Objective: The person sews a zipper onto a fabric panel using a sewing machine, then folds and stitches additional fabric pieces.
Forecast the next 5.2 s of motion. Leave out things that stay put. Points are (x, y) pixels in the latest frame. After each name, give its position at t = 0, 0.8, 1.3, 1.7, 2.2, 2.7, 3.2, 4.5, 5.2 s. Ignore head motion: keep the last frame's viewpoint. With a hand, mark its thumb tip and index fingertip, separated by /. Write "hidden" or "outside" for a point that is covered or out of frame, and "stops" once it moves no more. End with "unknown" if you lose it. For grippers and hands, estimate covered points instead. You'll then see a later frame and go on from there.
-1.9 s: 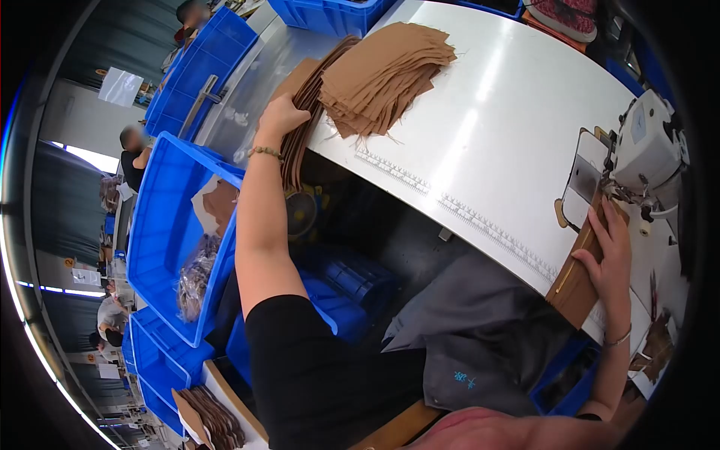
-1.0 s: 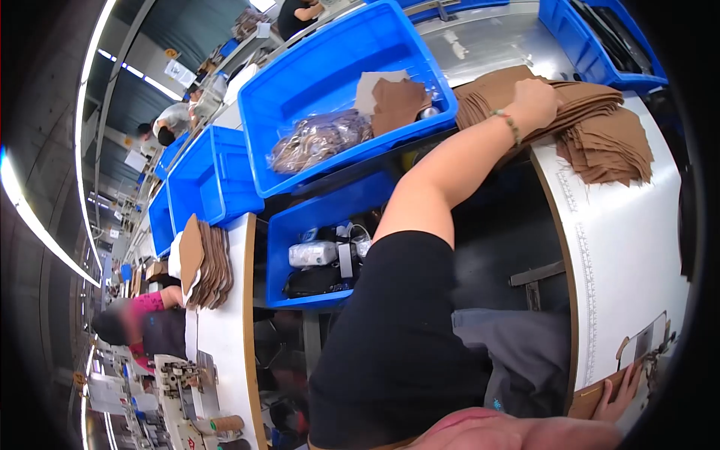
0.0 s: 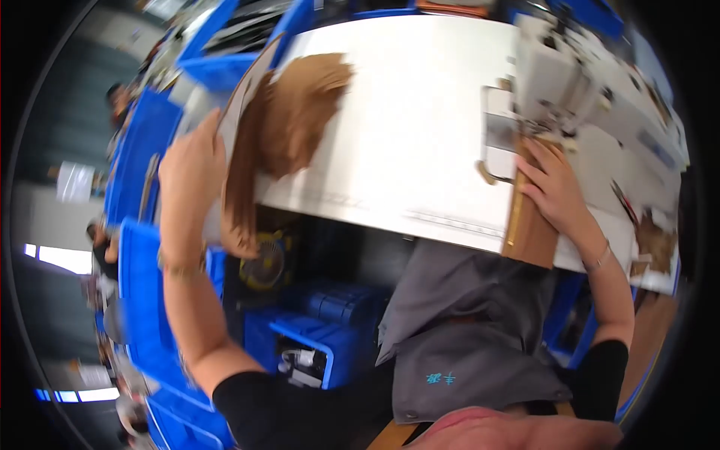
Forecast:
brown fabric panel with zipper slot: (238, 129) (501, 240) (491, 234) (492, 232) (492, 233) (492, 206) (497, 197) stops
gold zipper on brown fabric strip: (526, 208) (513, 241) (508, 232) (508, 233) (510, 231) (517, 190) (519, 189) (518, 187) (515, 205)
left hand: (214, 135)/(216, 111) (514, 214)/(531, 172) (506, 178)/(522, 153) (511, 177)/(520, 150) (509, 175)/(521, 150) (510, 134)/(505, 130) (510, 142)/(508, 128) (502, 172)/(518, 148) (500, 167)/(516, 150)

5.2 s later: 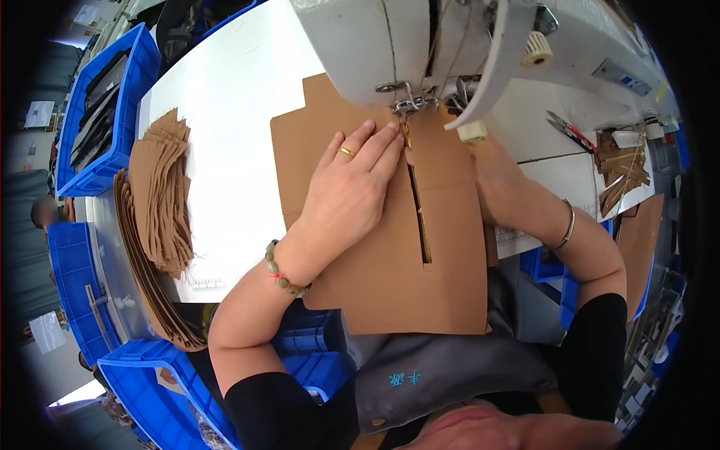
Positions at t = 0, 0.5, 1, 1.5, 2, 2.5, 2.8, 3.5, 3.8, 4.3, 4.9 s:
gold zipper on brown fabric strip: (419, 208) (418, 192) (424, 193) (425, 193) (427, 193) (426, 194) (428, 194) (426, 192) (427, 190) (423, 181) (420, 177)
left hand: (382, 168)/(395, 135) (405, 184)/(397, 135) (413, 188)/(400, 136) (413, 188)/(401, 133) (414, 185)/(403, 132) (411, 181)/(400, 132) (413, 184)/(402, 133) (413, 190)/(408, 147) (410, 192)/(407, 149) (408, 178)/(401, 136) (405, 171)/(398, 131)
right hand: (438, 191)/(415, 152) (459, 142)/(450, 110) (430, 180)/(419, 135) (431, 175)/(419, 134) (432, 174)/(420, 134) (459, 118)/(456, 94) (481, 75)/(475, 69) (432, 160)/(426, 126) (429, 178)/(418, 137) (425, 170)/(423, 136) (427, 153)/(443, 142)

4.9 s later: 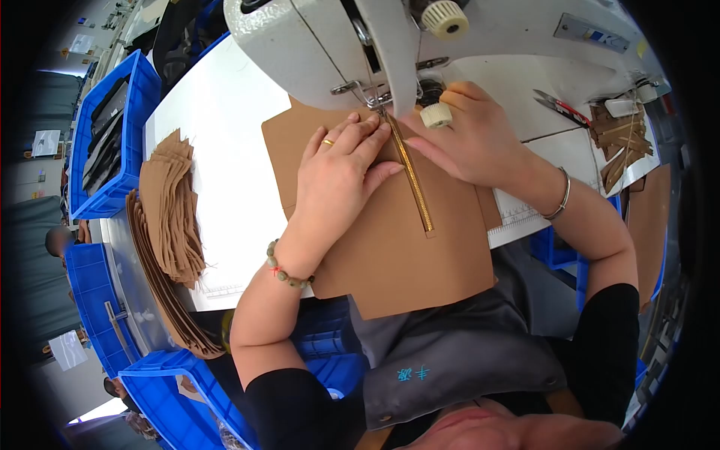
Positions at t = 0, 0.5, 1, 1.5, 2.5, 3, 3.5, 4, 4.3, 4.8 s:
brown fabric panel with zipper slot: (386, 191) (380, 186) (369, 176) (364, 177) (380, 188) (383, 186) (382, 187) (377, 182) (376, 153) (405, 179)
gold zipper on brown fabric strip: (409, 171) (409, 169) (404, 158) (403, 158) (412, 173) (412, 171) (411, 173) (411, 171) (412, 171) (409, 162)
left hand: (395, 167)/(383, 129) (418, 262)/(423, 222) (395, 214)/(383, 239) (393, 215)/(385, 233) (408, 279)/(429, 241) (411, 274)/(431, 240) (452, 315)/(430, 247) (420, 257)/(425, 219) (422, 243)/(404, 173) (415, 219)/(396, 148)
right hand: (413, 146)/(427, 134) (472, 199)/(477, 188) (439, 253)/(439, 240) (440, 243)/(443, 234) (464, 268)/(448, 247) (465, 267)/(453, 246) (493, 225)/(492, 212) (448, 263)/(439, 237) (450, 262)/(440, 238) (445, 242)/(434, 215)

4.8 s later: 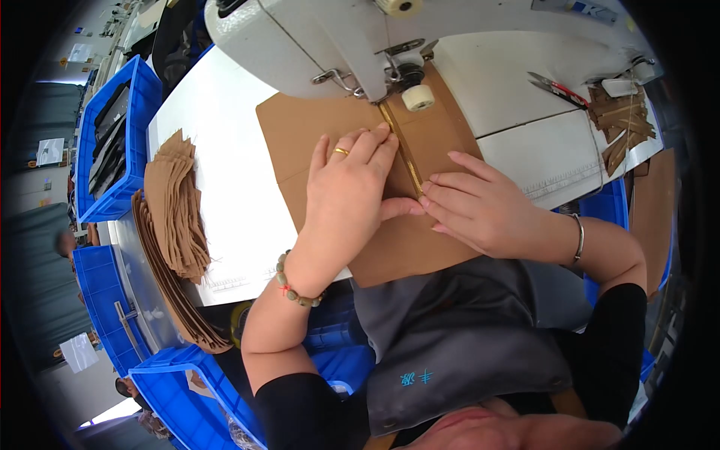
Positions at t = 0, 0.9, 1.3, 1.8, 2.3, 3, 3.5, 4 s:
brown fabric panel with zipper slot: (399, 166) (345, 122) (317, 115) (313, 113) (305, 109) (301, 114) (299, 111) (296, 108)
gold zipper on brown fabric strip: (403, 148) (393, 129) (388, 119) (384, 112) hidden hidden hidden hidden
left hand: (411, 206)/(389, 136) (403, 184)/(388, 143) (394, 158)/(377, 121) (398, 165)/(381, 129) (392, 147)/(373, 114) (403, 162)/(380, 119) (398, 153)/(372, 112) (398, 149)/(375, 109)
right hand: (443, 228)/(430, 200) (435, 206)/(417, 173) (426, 179)/(399, 149) (414, 165)/(400, 132) (412, 154)/(400, 122) (413, 147)/(403, 121) (411, 141)/(402, 119) (429, 137)/(420, 116)

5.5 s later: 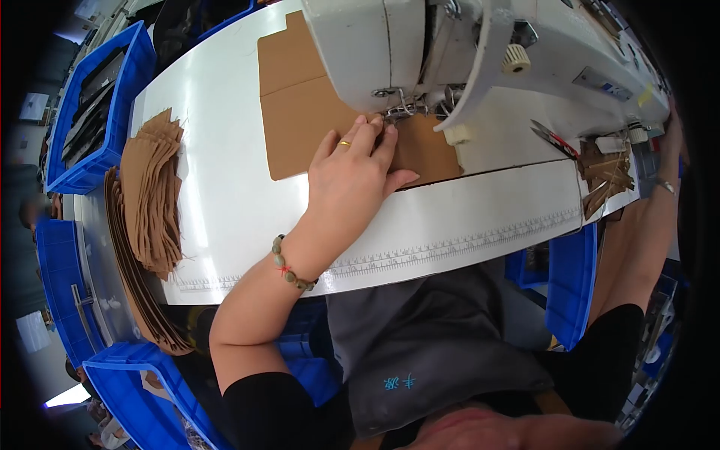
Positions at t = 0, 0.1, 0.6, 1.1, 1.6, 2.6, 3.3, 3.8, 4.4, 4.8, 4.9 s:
brown fabric panel with zipper slot: (321, 107) (321, 107) (330, 123) (458, 147) (460, 139) (475, 131) (484, 160) (443, 147) (420, 131) (427, 141) (427, 134)
gold zipper on brown fabric strip: hidden hidden hidden (473, 123) (470, 117) (473, 115) (489, 146) (455, 143) (408, 151) stops
red-handled thread snips: (556, 141) (556, 141) (556, 141) (576, 188) (577, 179) stops
left hand: (408, 178)/(388, 131) (408, 178)/(388, 131) (453, 162)/(438, 127) (350, 184)/(387, 167) (364, 180)/(391, 169) (416, 151)/(429, 126) (406, 184)/(420, 143) (393, 186)/(394, 146) (320, 182)/(310, 146) (353, 193)/(360, 159) (364, 156)/(370, 121)

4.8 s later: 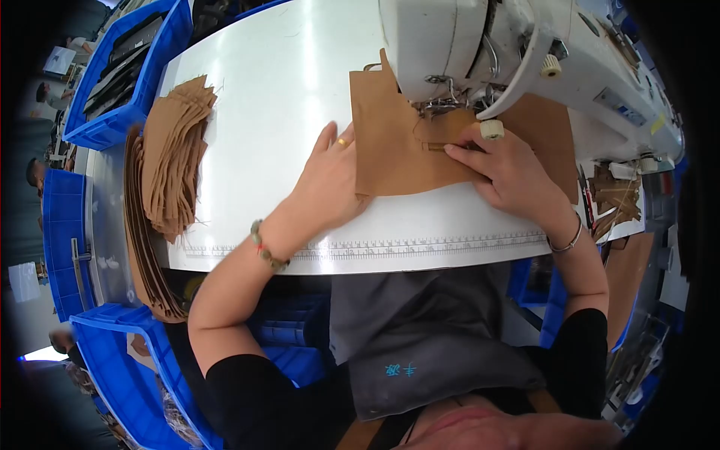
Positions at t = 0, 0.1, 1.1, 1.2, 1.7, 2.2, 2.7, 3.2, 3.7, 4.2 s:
brown fabric panel with zipper slot: (456, 141) (456, 134) (432, 142) (433, 142) (429, 143) (475, 148) (454, 124) stops
gold zipper on brown fabric strip: (435, 146) (437, 146) (427, 136) (426, 137) (423, 139) (478, 146) hidden hidden hidden hidden
left hand: (379, 180)/(390, 148) (393, 147)/(404, 115) (398, 127)/(397, 95) (393, 118)/(391, 94) (384, 102)/(389, 95) (350, 101)/(346, 84) (385, 187)/(411, 134) (396, 142)/(401, 139) (378, 186)/(381, 159) (394, 141)/(410, 115)
right hand: (472, 174)/(455, 152) (468, 167)/(455, 147) (468, 167)/(440, 136) (468, 168)/(440, 137) (463, 176)/(438, 142) (503, 178)/(491, 150) (463, 145)/(472, 143) (457, 163)/(454, 146) (458, 161)/(454, 144) (460, 156)/(455, 145)

